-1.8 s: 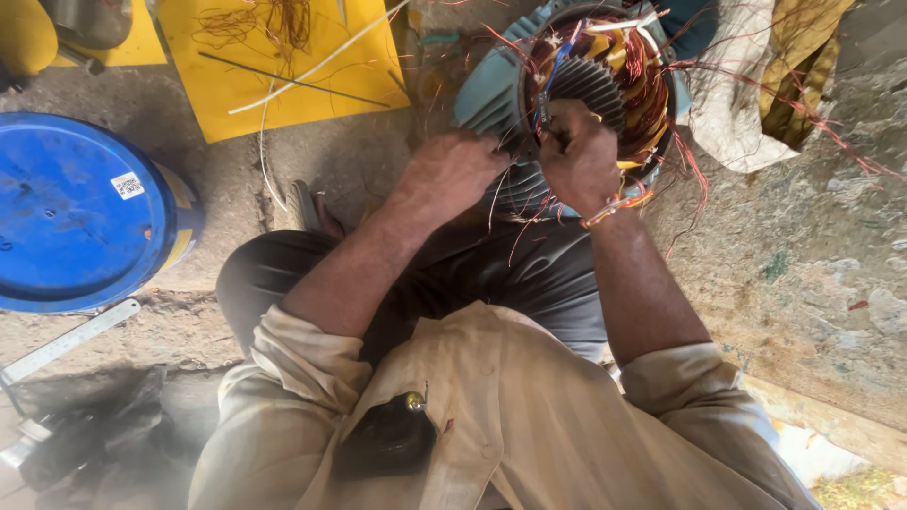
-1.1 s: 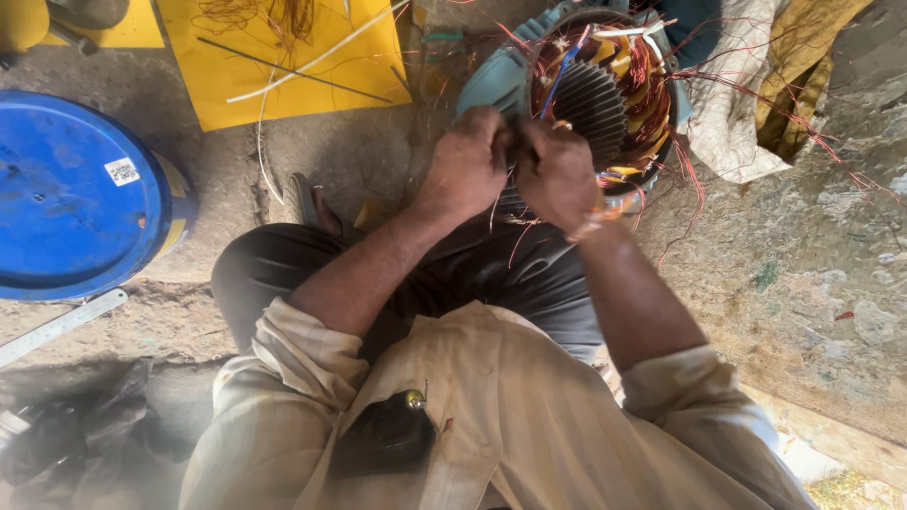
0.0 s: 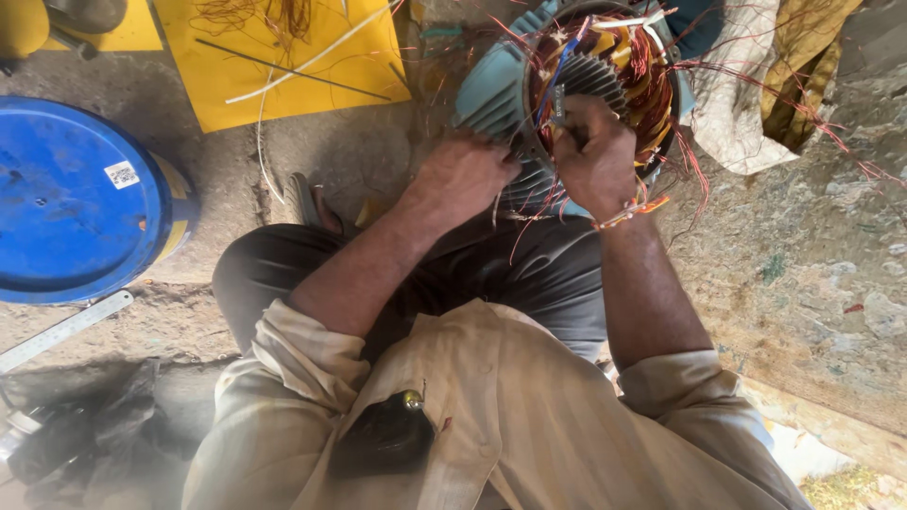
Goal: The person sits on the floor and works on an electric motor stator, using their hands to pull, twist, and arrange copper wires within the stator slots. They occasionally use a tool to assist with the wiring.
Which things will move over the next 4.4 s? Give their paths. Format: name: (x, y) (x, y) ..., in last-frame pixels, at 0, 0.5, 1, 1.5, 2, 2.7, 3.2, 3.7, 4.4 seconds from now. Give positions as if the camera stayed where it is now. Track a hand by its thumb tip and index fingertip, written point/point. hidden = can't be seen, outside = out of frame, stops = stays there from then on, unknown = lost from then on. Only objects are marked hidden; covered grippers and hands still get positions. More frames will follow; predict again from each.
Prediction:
small metal scraper blade: (558, 106) (528, 131) (534, 120) (540, 110) (563, 104) (538, 125) (553, 112) (570, 97) hidden
thin copper lead wire: (527, 146) (522, 131) (516, 132) (512, 134) (526, 132) (524, 141) (522, 130) (520, 119) hidden
left hand: (498, 176)/(500, 174) (499, 157)/(506, 146) (487, 130)/(487, 119) (481, 134)/(478, 120) (502, 169)/(512, 164) (496, 167)/(505, 162) (482, 123)/(482, 117) (488, 143)/(490, 131) (488, 135)/(489, 138)
right hand: (561, 127)/(564, 101) (538, 143)/(526, 119) (525, 139)/(514, 119) (542, 139)/(534, 117) (566, 127)/(564, 103) (549, 138)/(543, 117) (525, 144)/(514, 121) (558, 127)/(554, 103) (525, 140)/(515, 119)

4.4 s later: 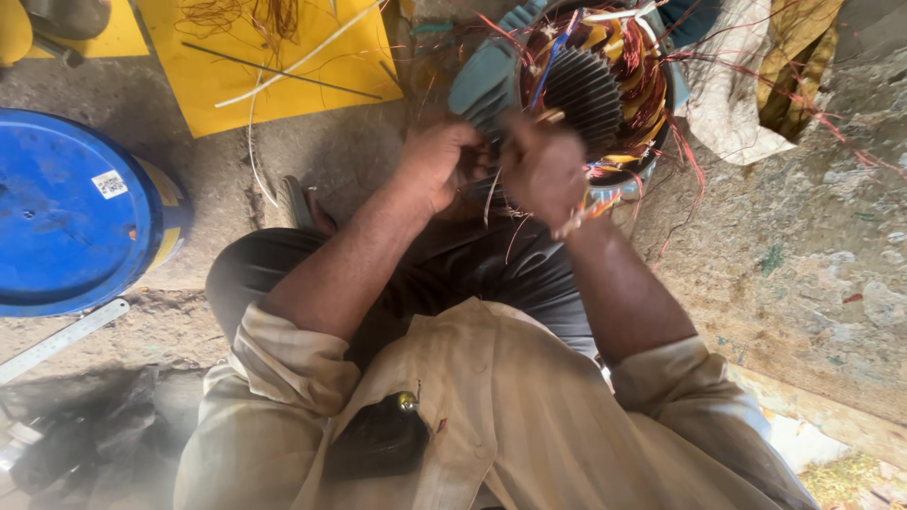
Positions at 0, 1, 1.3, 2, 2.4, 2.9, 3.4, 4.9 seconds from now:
small metal scraper blade: hidden hidden hidden hidden (599, 123) (557, 119) (499, 144) (527, 113)
thin copper lead wire: hidden (510, 84) (507, 69) (517, 145) (507, 137) (520, 154) (504, 167) (499, 159)
left hand: (478, 133)/(479, 137) (471, 66)/(464, 59) (460, 31)/(468, 27) (514, 142)/(514, 132) (479, 126)/(477, 125) (495, 143)/(502, 145) (484, 177)/(499, 176) (491, 196)/(473, 187)
right hand: (514, 138)/(503, 117) (505, 199)/(509, 183) (515, 188)/(517, 174) (488, 219)/(481, 180) (595, 152)/(605, 151) (557, 135)/(559, 111) (521, 149)/(507, 117) (545, 128)/(537, 99)

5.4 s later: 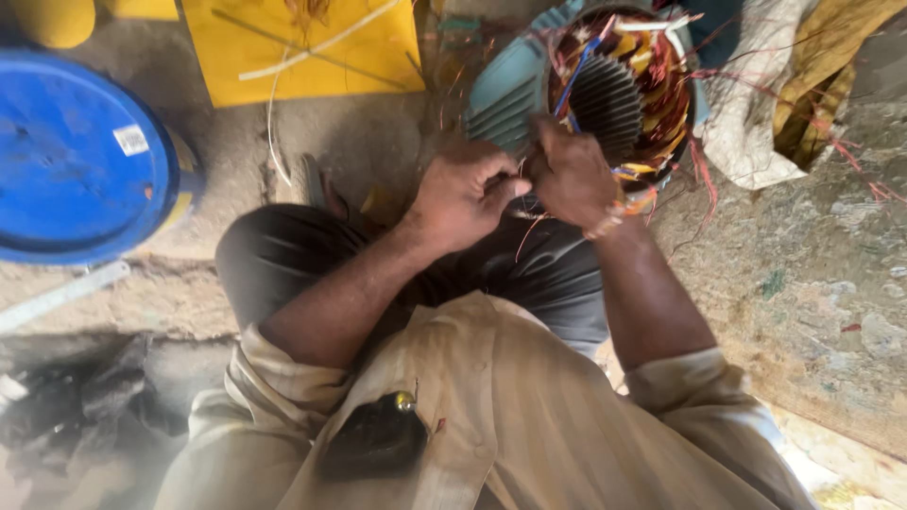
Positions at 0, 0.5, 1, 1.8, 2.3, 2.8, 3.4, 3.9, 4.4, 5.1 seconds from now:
small metal scraper blade: (531, 146) hidden hidden (517, 119) (557, 101) (524, 123) (527, 128) (554, 116) (583, 102) (523, 146)
thin copper lead wire: (523, 163) (521, 128) (527, 130) (532, 125) (535, 121) (537, 121) (537, 126) (535, 134) (534, 142) (523, 151)
left hand: (526, 180)/(510, 172) (502, 153)/(483, 156) (490, 128)/(497, 147) (492, 116)/(503, 135) (503, 116)/(514, 136) (500, 120)/(511, 138) (496, 117)/(507, 135) (517, 202)/(517, 194) (505, 204)/(505, 182) (509, 201)/(505, 179)
right hand: (531, 146)/(533, 112) (559, 130)/(555, 93) (549, 136)/(542, 103) (539, 136)/(523, 103) (549, 131)/(544, 113) (540, 144)/(529, 111) (549, 145)/(537, 114) (578, 153)/(594, 108) (589, 127)/(593, 99) (537, 156)/(526, 125)

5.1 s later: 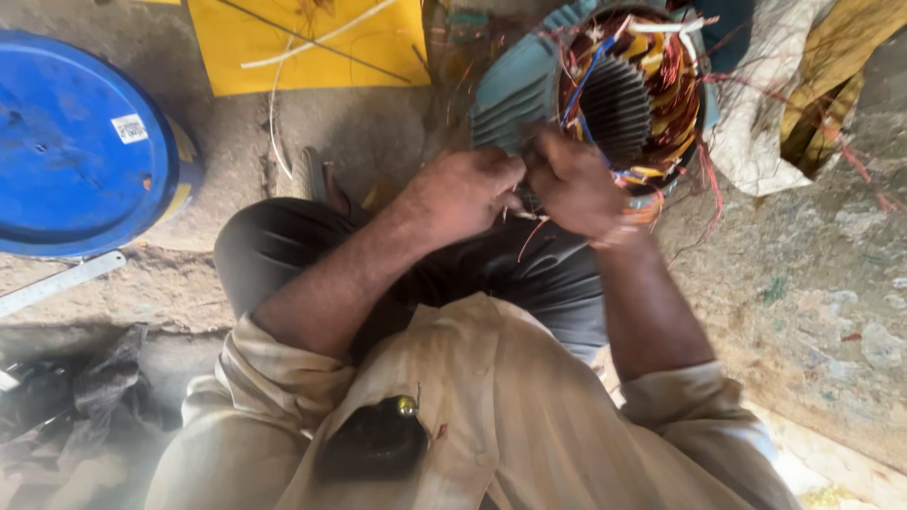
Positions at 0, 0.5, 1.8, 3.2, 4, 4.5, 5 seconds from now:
small metal scraper blade: (530, 147) (531, 133) (606, 87) (581, 108) (547, 116) (579, 115) (574, 97)
thin copper lead wire: (531, 152) (523, 157) (525, 115) (518, 144) (530, 144) (539, 135) (531, 139)
left hand: (515, 201)/(512, 179) (500, 180)/(501, 165) (461, 112)/(474, 130) (451, 197)/(473, 196) (525, 200)/(507, 184) (486, 171)/(507, 155) (518, 157)/(501, 128)
right hand: (544, 158)/(535, 126) (550, 139)/(544, 109) (579, 133)/(583, 110) (574, 128)/(576, 103) (559, 141)/(554, 124) (572, 126)/(576, 112) (589, 116)/(585, 95)

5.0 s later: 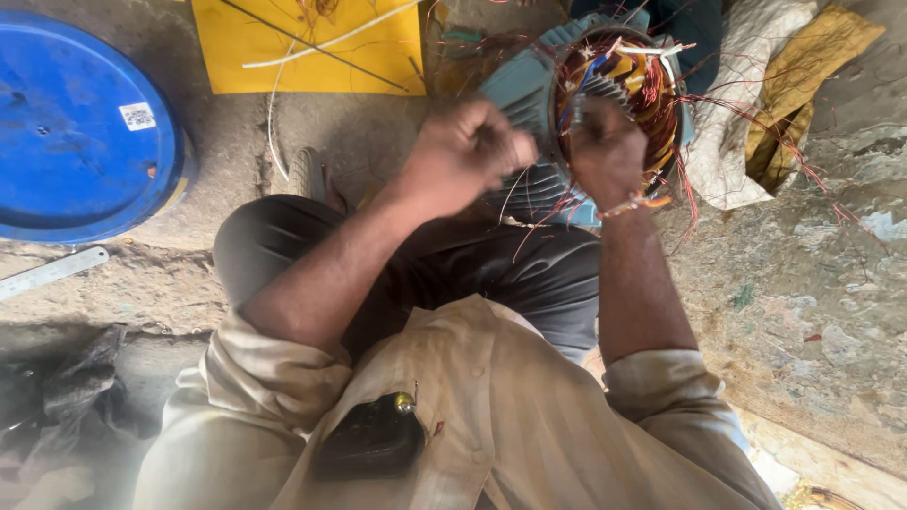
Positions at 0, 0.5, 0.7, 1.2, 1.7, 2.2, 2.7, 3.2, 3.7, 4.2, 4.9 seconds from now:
small metal scraper blade: (577, 111) (593, 121) (590, 120) (579, 123) (587, 114) (559, 139) (531, 164) (573, 118) (596, 126) (581, 117) hidden
thin copper lead wire: (544, 144) (569, 157) (558, 152) (543, 138) (539, 141) (539, 146) (539, 152) (541, 135) (528, 160) (543, 154) hidden
left hand: (531, 160)/(515, 132) (532, 192)/(557, 158) (539, 175)/(544, 147) (519, 138)/(500, 152) (521, 131)/(507, 162) (507, 139)/(498, 162) (524, 149)/(505, 174) (512, 143)/(504, 159) (458, 205)/(477, 204) (519, 196)/(511, 187) unknown
right hand: (590, 128)/(588, 109) (585, 137)/(599, 116) (587, 136)/(600, 116) (579, 139)/(582, 118) (580, 132)/(576, 107) (547, 146)/(541, 120) (553, 151)/(542, 136) (570, 138)/(568, 115) (593, 150)/(602, 139) (583, 140)/(584, 118) (450, 179)/(442, 164)

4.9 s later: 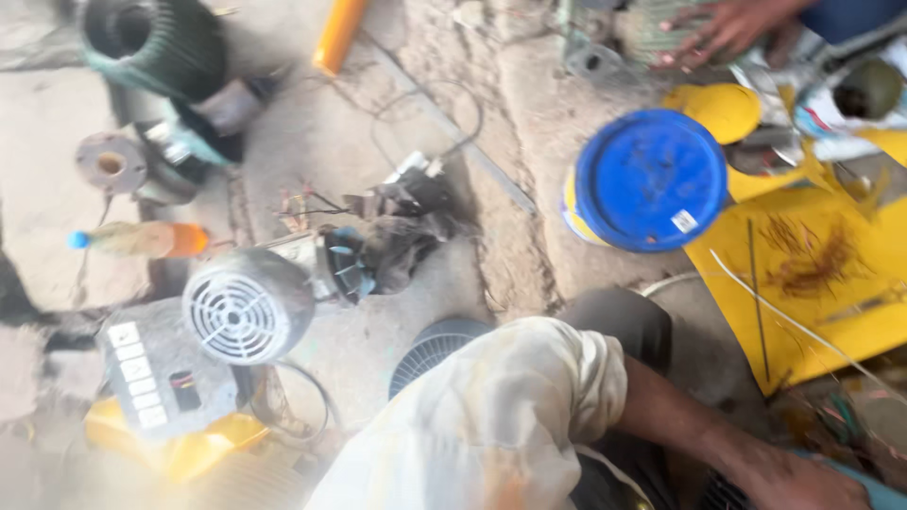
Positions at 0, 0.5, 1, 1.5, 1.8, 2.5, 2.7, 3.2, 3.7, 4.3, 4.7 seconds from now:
small metal scraper blade: hidden hidden hidden hidden (893, 465) (824, 423) (805, 411) (881, 465) (810, 429) (881, 475) (804, 412)
thin copper lead wire: hidden hidden hidden hidden (843, 439) (821, 428) (873, 434) (801, 423) (798, 435) (827, 429) (855, 430)
right hand: (720, 387)/(728, 374) (723, 350)/(732, 337) (748, 372)/(760, 362) (878, 459)/(904, 478) (879, 458)/(895, 453) (869, 469)/(866, 461) (812, 450)/(827, 444) (859, 464)/(886, 466) (817, 444)/(826, 431) (853, 461)/(869, 458) (811, 431)/(819, 423)

